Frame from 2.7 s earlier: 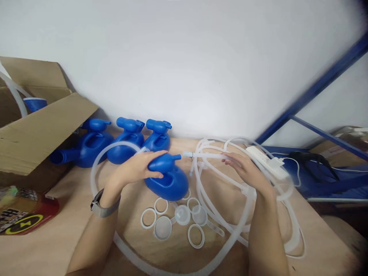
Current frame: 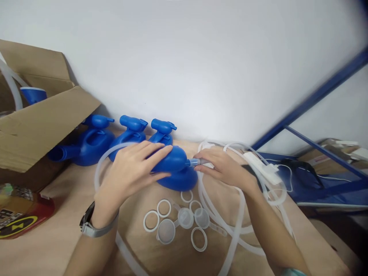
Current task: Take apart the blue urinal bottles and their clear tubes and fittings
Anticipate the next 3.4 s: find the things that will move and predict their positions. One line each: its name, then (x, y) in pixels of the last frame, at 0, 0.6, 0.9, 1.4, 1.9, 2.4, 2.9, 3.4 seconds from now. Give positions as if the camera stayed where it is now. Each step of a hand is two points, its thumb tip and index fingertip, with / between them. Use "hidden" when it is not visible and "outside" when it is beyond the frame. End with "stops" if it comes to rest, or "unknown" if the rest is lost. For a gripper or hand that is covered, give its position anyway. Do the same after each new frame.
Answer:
blue urinal bottle with nozzle cap: (175, 167) (195, 175) (193, 180) (190, 173) (190, 174) (188, 171) (190, 171) (184, 168)
long clear tube with end fittings: (239, 222) (259, 244) (256, 250) (271, 258) (297, 244) (270, 215) (266, 211) (255, 192)
left hand: (169, 170)/(170, 148) (194, 183)/(196, 161) (205, 192)/(192, 165) (201, 185)/(190, 156) (200, 185)/(188, 153) (195, 180)/(181, 147) (197, 179)/(183, 148) (184, 165)/(170, 142)
right hand: (194, 168)/(190, 163) (215, 170)/(215, 170) (216, 165)/(215, 168) (213, 160)/(213, 155) (229, 170)/(208, 166) (214, 163)/(203, 171) (207, 163)/(202, 171) (213, 167)/(202, 160)

